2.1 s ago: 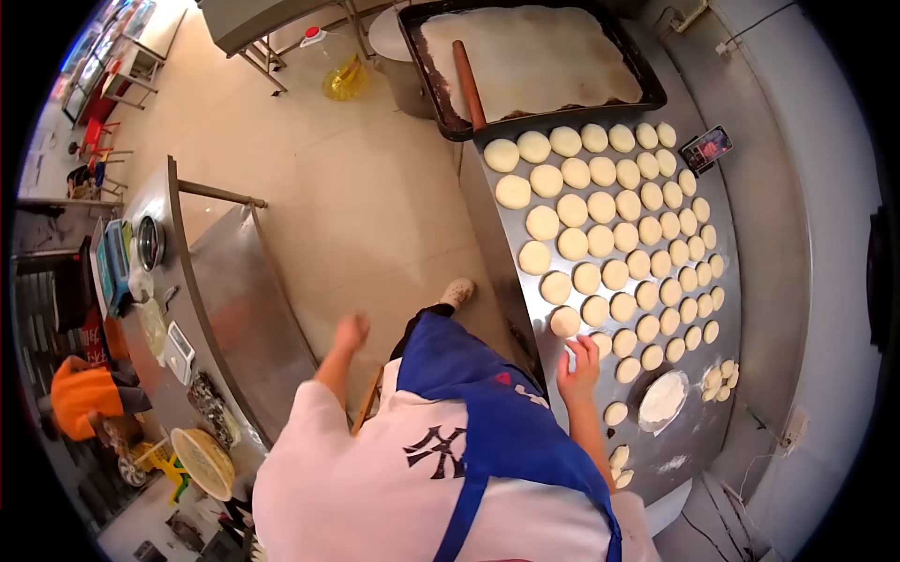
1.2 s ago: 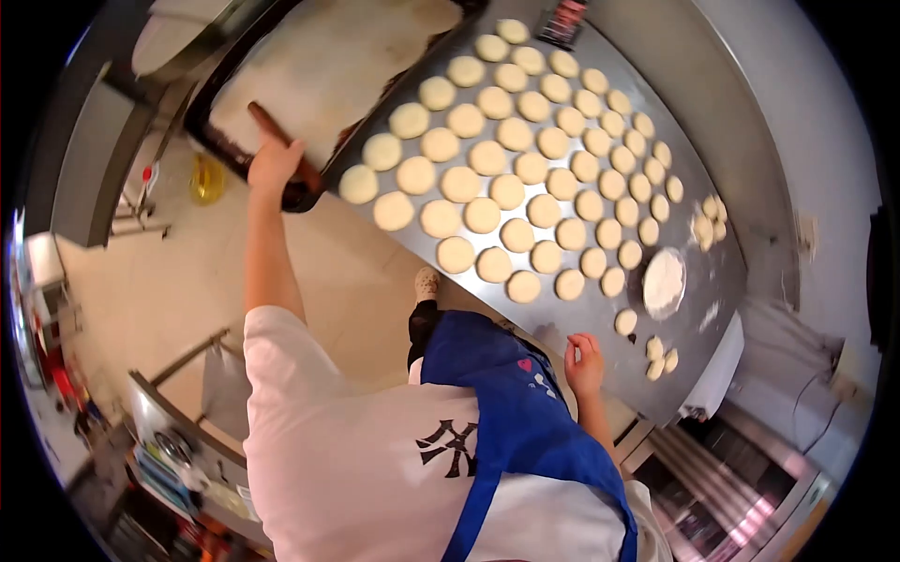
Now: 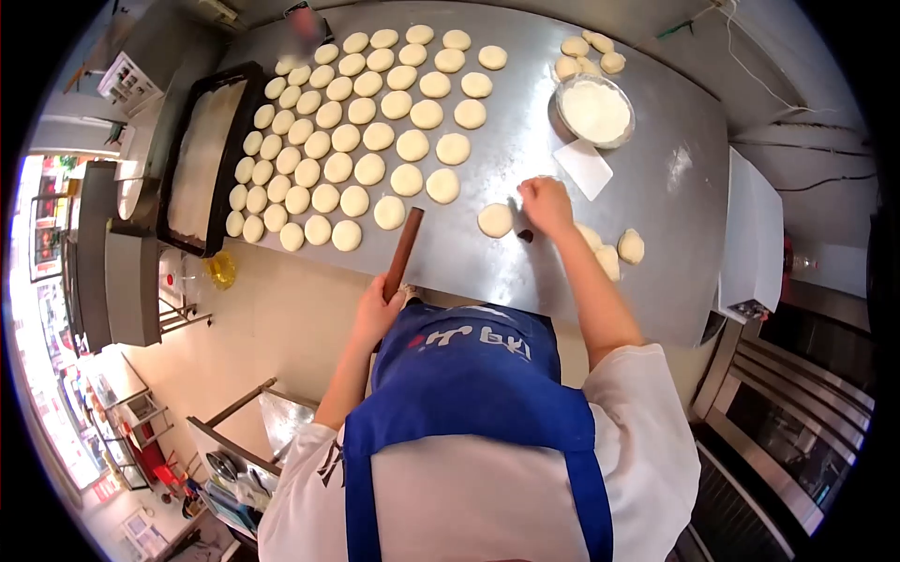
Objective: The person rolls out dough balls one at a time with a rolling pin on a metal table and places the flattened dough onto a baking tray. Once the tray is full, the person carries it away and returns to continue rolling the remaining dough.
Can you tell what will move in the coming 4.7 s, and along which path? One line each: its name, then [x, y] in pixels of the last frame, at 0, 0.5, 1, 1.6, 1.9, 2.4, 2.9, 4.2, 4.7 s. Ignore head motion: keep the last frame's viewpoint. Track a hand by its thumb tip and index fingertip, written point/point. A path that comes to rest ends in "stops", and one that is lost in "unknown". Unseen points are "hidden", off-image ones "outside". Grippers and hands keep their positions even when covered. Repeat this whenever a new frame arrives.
wooden rolling pin: [397, 270] [410, 270] [415, 275] [432, 250] [429, 252] [456, 265] [483, 256] [469, 270] [473, 268]
round white dough piece: [495, 219] [495, 219] [486, 222] [477, 262] [474, 263] [479, 257] [485, 251] [470, 256] [472, 253]
left hand: [400, 292]/[391, 279] [408, 289]/[401, 272] [417, 295]/[410, 278] [432, 268]/[425, 257] [432, 271]/[423, 256] [451, 284]/[450, 256] [461, 269]/[457, 225] [452, 279]/[442, 237] [453, 288]/[452, 246]
right hand: [525, 188]/[530, 187] [541, 183]/[543, 183] [488, 228]/[498, 215] [467, 238]/[478, 242] [455, 231]/[470, 211] [474, 248]/[483, 236] [503, 264]/[517, 239] [495, 279]/[505, 252] [498, 275]/[507, 247]

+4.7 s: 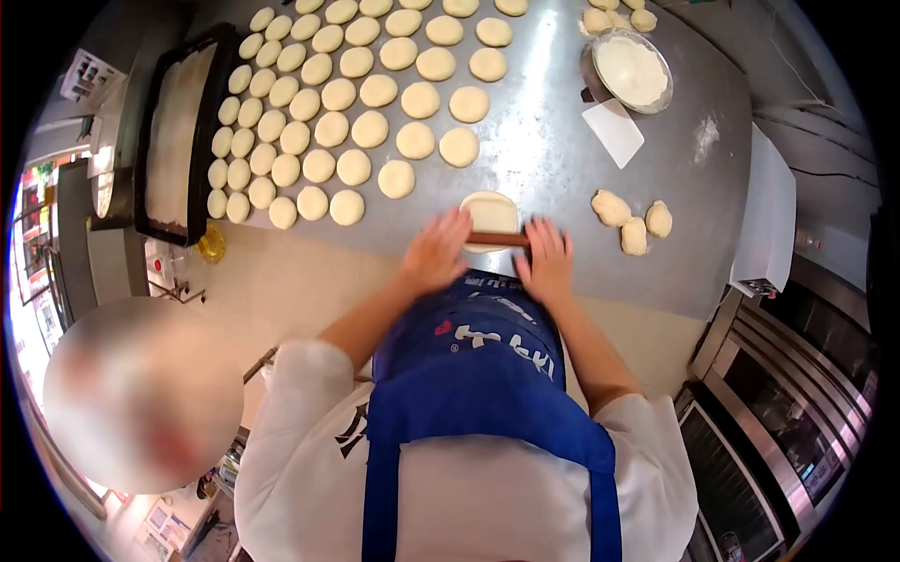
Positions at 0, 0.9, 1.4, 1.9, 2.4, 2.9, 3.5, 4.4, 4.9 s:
wooden rolling pin: [492, 239] [463, 253] [398, 260] [407, 257] [405, 243] [419, 237] [465, 196] [472, 184] [517, 194]
round white dough piece: [489, 221] [357, 224] [185, 200] [190, 201] [180, 207] stops
round white dough piece: [458, 146] [458, 146] [458, 146] [458, 146] [458, 146] [451, 164] hidden hidden [509, 212]
left hand: [469, 259]/[467, 213] [342, 220]/[340, 212] [170, 198]/[181, 189] [181, 189]/[184, 187] [374, 252]/[377, 223] [422, 266]/[409, 245] [459, 220]/[452, 196] [466, 222]/[461, 188] [500, 181]/[491, 133]
right hand: [518, 245]/[529, 215] [504, 257]/[501, 243] [423, 266]/[417, 249] [433, 266]/[431, 250] [433, 241]/[423, 221] [446, 169]/[456, 160] [490, 216]/[500, 216] [482, 189]/[498, 157] [538, 173]/[555, 167]

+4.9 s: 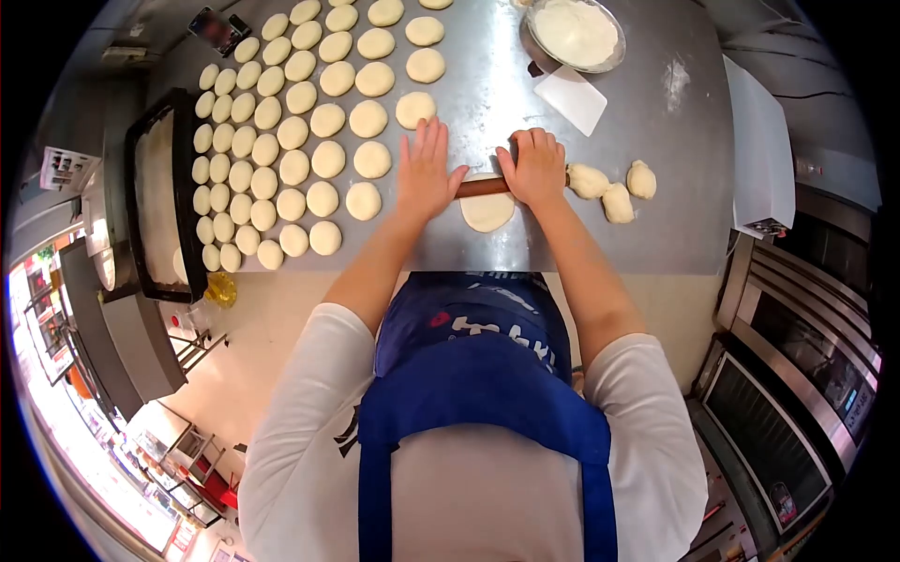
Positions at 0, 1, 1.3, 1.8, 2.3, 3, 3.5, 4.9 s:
wooden rolling pin: [485, 185] [491, 264] [475, 215] [473, 213] [476, 218] [422, 222] [350, 275] [330, 248]
round white dough piece: [487, 204] [474, 211] [472, 209] [473, 207] [476, 205] [247, 246] [180, 258] [165, 269]
left hand: [466, 177]/[444, 132] [460, 210]/[446, 193] [448, 224]/[433, 187] [450, 233]/[440, 187] [464, 200]/[456, 189] [213, 257]/[219, 245] [161, 259]/[171, 252] [335, 283]/[323, 261]
right hand: [502, 160]/[519, 149] [522, 258]/[518, 249] [507, 227]/[505, 210] [498, 223]/[506, 188] [500, 228]/[500, 196] [453, 230]/[448, 212] [371, 282]/[360, 264] [365, 215]/[370, 194]

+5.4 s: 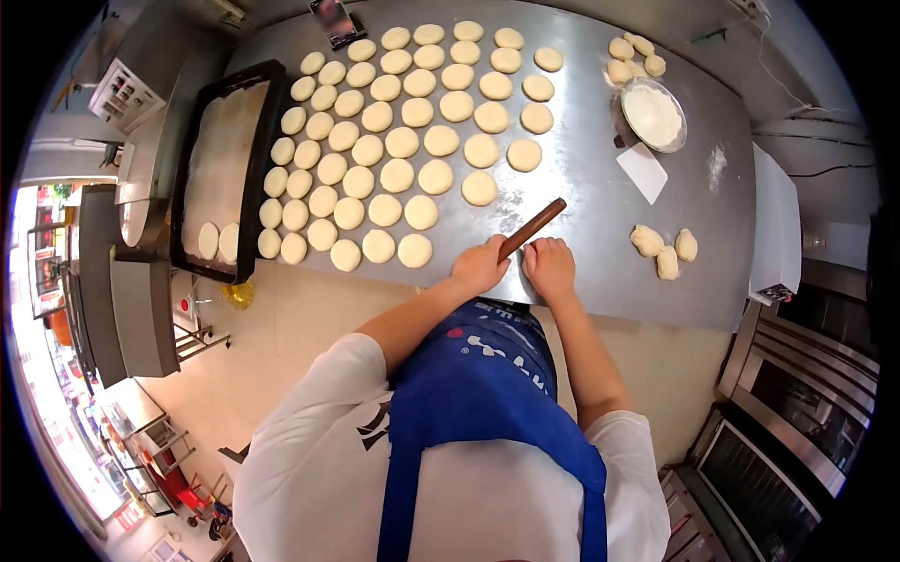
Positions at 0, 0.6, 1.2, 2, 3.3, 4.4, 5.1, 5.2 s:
wooden rolling pin: [519, 236] [503, 231] [521, 239] [540, 246] [548, 289] [535, 241] [480, 280] [444, 276]
round white dough piece: hidden hidden hidden [536, 264] [532, 262] [531, 264] [346, 243] [271, 226]
left hand: [507, 262]/[501, 244] [501, 257]/[493, 241] [511, 266]/[506, 241] [525, 238]/[519, 205] [556, 245]/[550, 216] [539, 241]/[532, 218] [323, 233]/[327, 223] [245, 226]/[252, 213]
right hand: [525, 250]/[533, 253] [514, 240]/[531, 211] [524, 240]/[544, 217] [557, 232]/[569, 203] [577, 289]/[576, 279] [551, 239]/[561, 208] [508, 290]/[508, 274] [472, 285]/[469, 269]

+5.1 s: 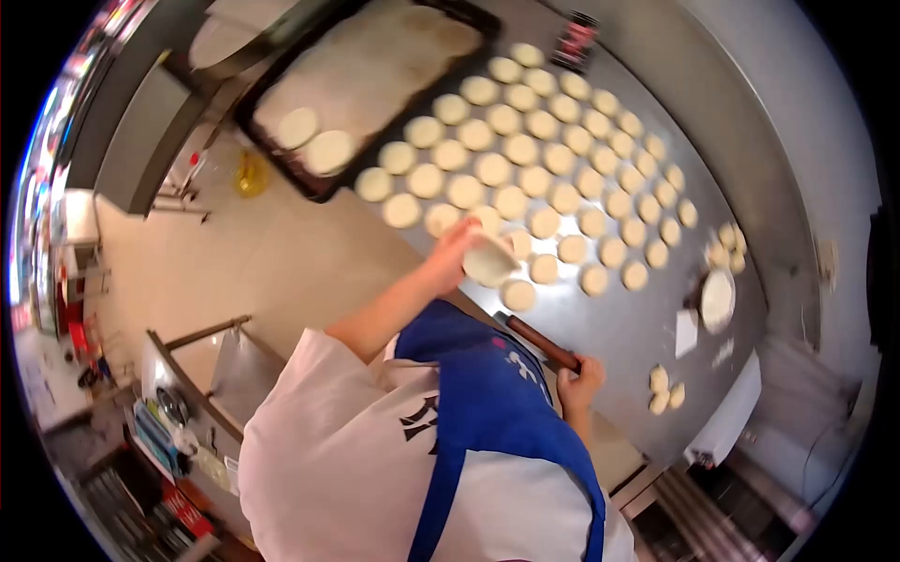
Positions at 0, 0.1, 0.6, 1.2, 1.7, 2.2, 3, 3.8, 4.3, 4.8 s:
wooden rolling pin: [548, 347] [526, 328] [485, 297] [496, 302] [554, 329] [534, 316] [581, 313] [580, 308] [597, 352] [587, 360]
round white dough piece: [488, 259] [406, 176] [278, 105] stops
round white dough piece: [544, 268] [544, 268] [544, 268] [544, 268] [544, 268] [562, 266] hidden [570, 345] stops
left hand: [478, 237]/[483, 227] [382, 156]/[396, 148] [264, 91]/[277, 93] [427, 183]/[442, 160] [543, 352]/[539, 332] [529, 344]/[519, 327] [566, 328]/[567, 311] [566, 327]/[565, 308] [580, 354]/[594, 332] [562, 362]/[587, 333]
right hand: [566, 368]/[575, 357] [546, 350]/[554, 337] [509, 315]/[516, 297] [524, 322]/[535, 306] [618, 320]/[627, 311] [583, 279]/[593, 272] [596, 332]/[597, 333] [597, 321]/[619, 304] [610, 354]/[622, 348] [590, 376]/[613, 362]

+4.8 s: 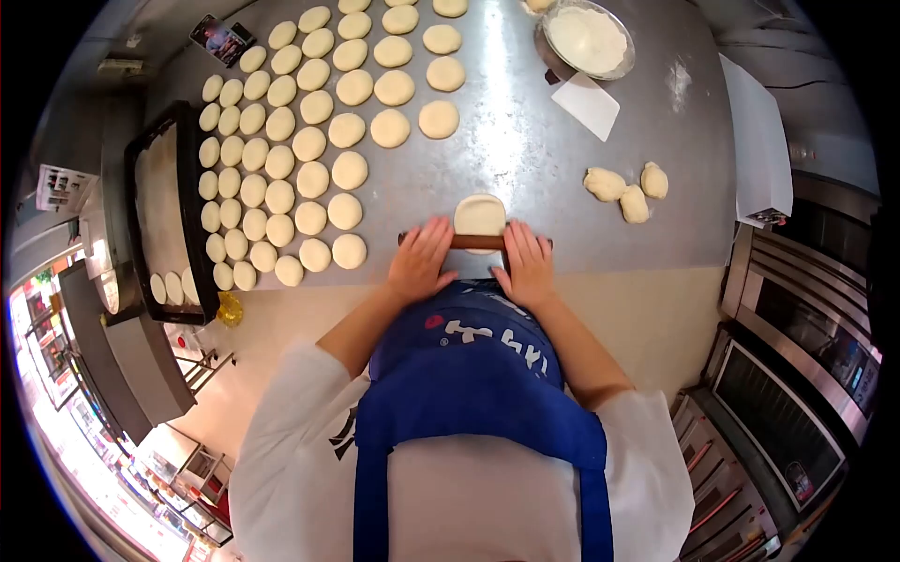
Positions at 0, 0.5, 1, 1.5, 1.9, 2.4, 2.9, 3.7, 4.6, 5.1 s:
wooden rolling pin: [475, 242] [471, 245] [482, 274] [448, 218] [462, 242] [473, 244] [473, 253] [473, 234] [450, 242] [438, 189]
round white dough piece: [480, 222] [489, 218] [469, 230] [451, 221] [466, 241] [464, 217] [288, 237] [179, 238] [170, 247] [170, 247]
left hand: [453, 265]/[448, 219] [479, 216]/[473, 201] [474, 218]/[472, 197] unknown
right hand: [497, 254]/[507, 220] [497, 256]/[505, 226] [513, 267]/[512, 253] [469, 214]/[477, 174] [491, 241]/[494, 206] [495, 252]/[497, 225] [503, 253]/[502, 240] [484, 265]/[494, 249] [419, 126]/[430, 115] [442, 221]/[451, 212]

